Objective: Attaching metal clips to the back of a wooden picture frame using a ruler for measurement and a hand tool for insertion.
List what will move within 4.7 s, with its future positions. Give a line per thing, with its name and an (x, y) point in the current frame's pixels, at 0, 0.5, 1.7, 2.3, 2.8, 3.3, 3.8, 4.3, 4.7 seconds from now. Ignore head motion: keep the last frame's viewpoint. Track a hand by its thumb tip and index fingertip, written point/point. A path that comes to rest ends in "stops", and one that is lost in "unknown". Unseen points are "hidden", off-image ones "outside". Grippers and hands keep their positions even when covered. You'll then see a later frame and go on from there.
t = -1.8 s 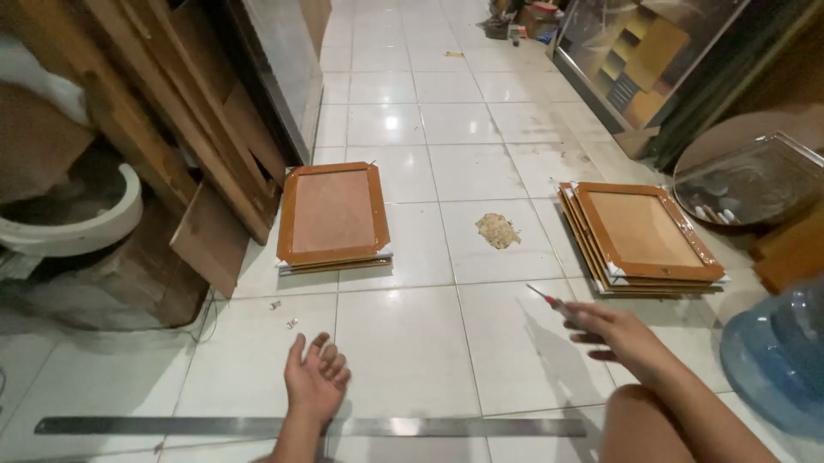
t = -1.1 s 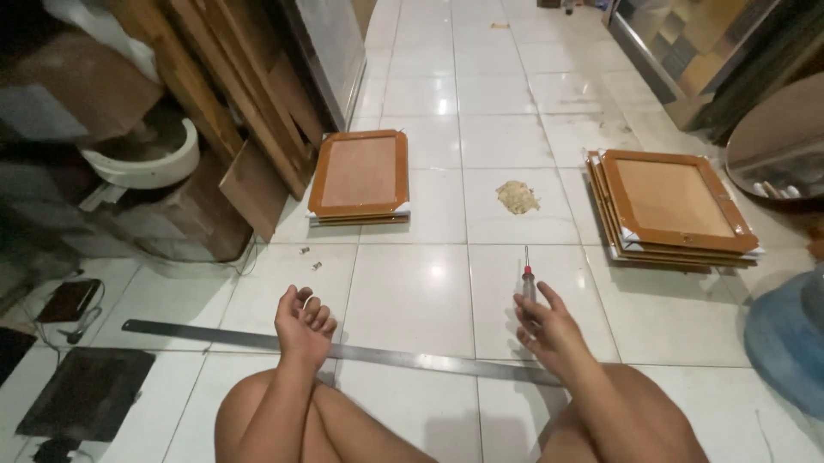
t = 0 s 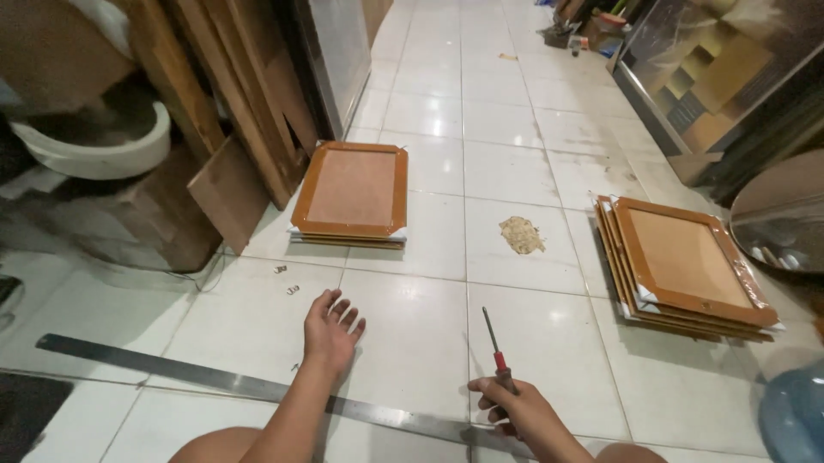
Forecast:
red and clear handled screwdriver: (501, 365) (443, 260) (464, 245) (567, 354) (564, 357) (561, 365) (573, 368) (563, 350) (554, 355)
long steel ruler: (273, 392) (273, 392) (273, 392) (273, 392) (273, 392) (301, 402) (291, 374) (279, 344) (277, 333)
wooden picture frame: (353, 186) (353, 186) (384, 210) (470, 296) (468, 306) stops
left hand: (329, 293)/(337, 295) (299, 252)/(315, 247) (295, 280)/(310, 279) (404, 360)/(401, 346) (404, 381)/(399, 363) (386, 428)/(398, 386) (376, 385)/(385, 374) (382, 362)/(399, 345) (383, 363)/(397, 344)
right hand: (483, 378)/(468, 389) (420, 268)/(418, 273) (441, 252)/(446, 251) (543, 364)/(545, 355) (542, 380)/(543, 371) (550, 390)/(549, 376) (564, 390)/(563, 379) (549, 378)/(559, 365) (540, 378)/(546, 375)

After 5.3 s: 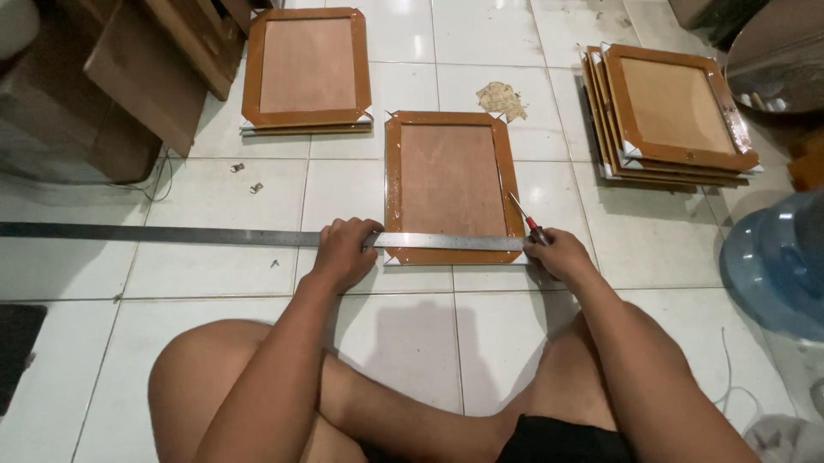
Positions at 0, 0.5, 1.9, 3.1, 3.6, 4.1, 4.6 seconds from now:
red and clear handled screwdriver: (533, 226) (532, 227) (535, 226) (533, 219) (533, 220) (533, 220) (574, 197)
long steel ruler: (247, 237) (261, 237) (247, 240) (257, 247) stops
right hand: (524, 252)/(532, 243) (527, 252)/(536, 240) (527, 251)/(534, 244) (526, 245)/(537, 232) (526, 245)/(536, 233) (528, 247)/(537, 234) (542, 216)/(571, 193)

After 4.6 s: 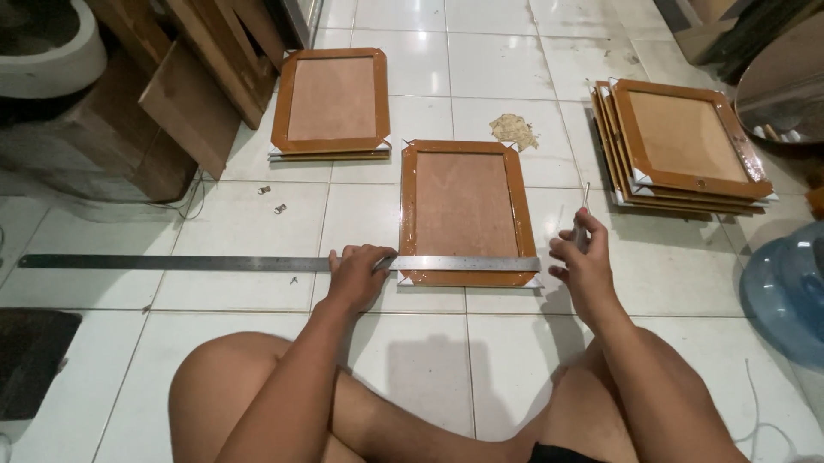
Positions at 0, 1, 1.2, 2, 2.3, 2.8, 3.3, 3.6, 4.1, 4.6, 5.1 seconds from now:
red and clear handled screwdriver: (583, 221) (559, 228) (569, 241) (533, 253) (521, 257) (517, 258) (516, 259) (514, 259) (570, 255) (556, 261) (539, 278)
long steel ruler: (281, 264) (281, 267) (279, 268) (272, 268) (271, 268) (272, 269) (273, 268) (273, 269) (285, 285) (301, 300) (316, 315)
left hand: (384, 271)/(394, 253) (387, 255)/(388, 247) (393, 252)/(388, 251) (402, 257)/(389, 265) (401, 257)/(389, 264) (401, 259)/(389, 266) (401, 257)/(389, 265) (402, 257)/(389, 265) (409, 286)/(396, 295) (409, 317)/(397, 314) (354, 214)/(348, 220)
right hand: (552, 239)/(580, 218) (580, 225)/(556, 220) (534, 240)/(551, 235) (504, 259)/(509, 254) (495, 265)/(498, 260) (491, 264)/(495, 261) (489, 265)/(492, 264) (486, 265)/(491, 264) (548, 258)/(549, 272) (535, 270)/(543, 276) (517, 271)/(517, 271)

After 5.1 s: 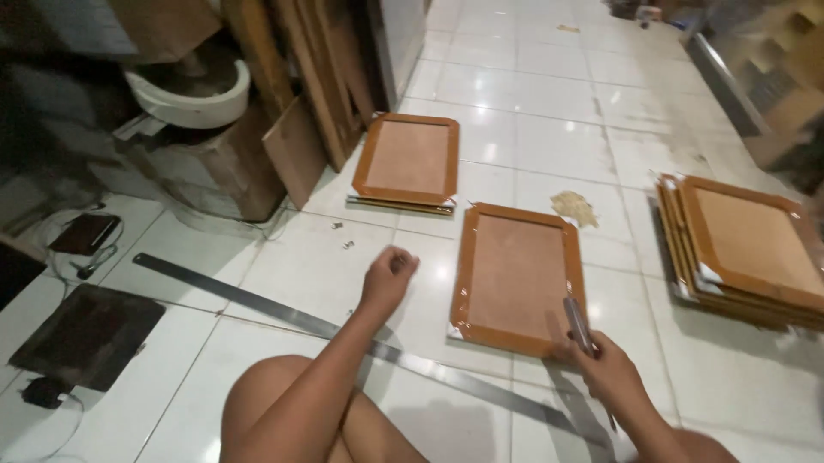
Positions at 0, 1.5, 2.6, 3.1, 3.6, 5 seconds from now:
red and clear handled screwdriver: (590, 354) (386, 259) (376, 314) (412, 302) (621, 369) (569, 381)
small metal hanger clip: (348, 244) hidden hidden hidden hidden (513, 345)
left hand: (415, 260)/(409, 265) (331, 219)/(329, 224) (316, 288)/(316, 294) (331, 282)/(333, 288) (433, 304)/(430, 310) (515, 348)/(512, 342)
right hand: (567, 342)/(566, 343) (368, 266)/(372, 262) (358, 313)/(354, 306) (389, 306)/(393, 306) (591, 343)/(585, 361) (535, 361)/(531, 351)

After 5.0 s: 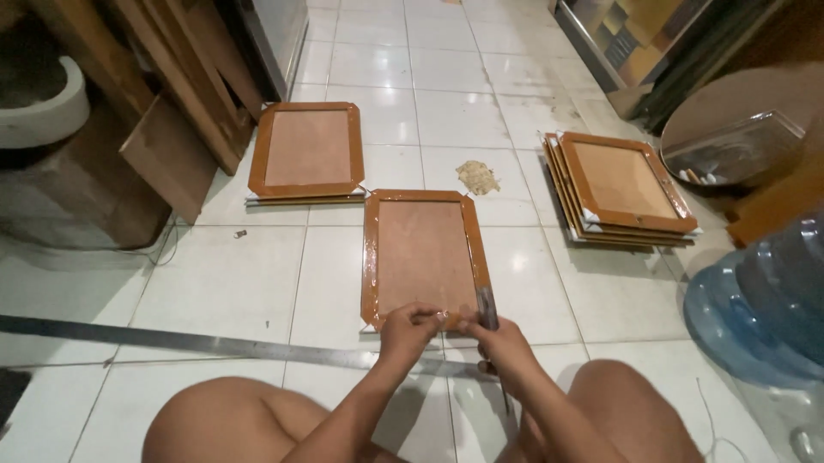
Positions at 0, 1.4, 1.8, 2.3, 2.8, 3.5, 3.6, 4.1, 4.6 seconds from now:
red and clear handled screwdriver: (493, 337) (486, 303) (466, 279) (459, 275) (459, 277) (456, 278) (456, 279) (453, 281) (451, 293)
left hand: (443, 317)/(440, 312) (430, 308)/(430, 301) (428, 315)/(429, 307) (426, 314)/(430, 309) (427, 312)/(429, 307) (427, 313)/(431, 308) (428, 311)/(432, 307) (428, 314)/(431, 309) (434, 336)/(428, 309)
right hand: (461, 326)/(456, 317) (466, 287)/(469, 289) (462, 286)/(472, 251) (455, 281)/(462, 261) (457, 282)/(463, 262) (450, 288)/(452, 266) (451, 292)/(451, 269) (453, 293)/(448, 274) (464, 298)/(453, 292)

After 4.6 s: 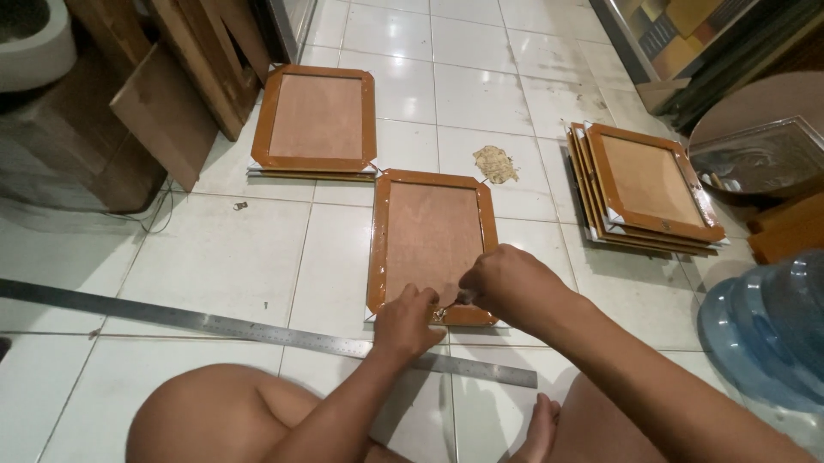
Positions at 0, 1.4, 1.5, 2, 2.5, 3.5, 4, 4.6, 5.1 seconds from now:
red and clear handled screwdriver: (466, 293) (450, 298) (450, 301) (456, 299) (463, 290) (459, 297) (450, 300) (451, 293) (442, 302)
left hand: (441, 333)/(435, 303) (425, 354)/(438, 314) (428, 354)/(440, 317) (428, 354)/(442, 320) (427, 353)/(440, 316) (430, 354)/(440, 319) (432, 359)/(441, 318) (448, 366)/(441, 321) (447, 376)/(439, 321)
right hand: (479, 300)/(468, 292) (464, 287)/(465, 287) (468, 289)/(458, 294) (465, 293)/(476, 305) (475, 293)/(457, 273) (493, 285)/(455, 302) (435, 284)/(463, 262) (472, 294)/(459, 296) (455, 285)/(449, 287)

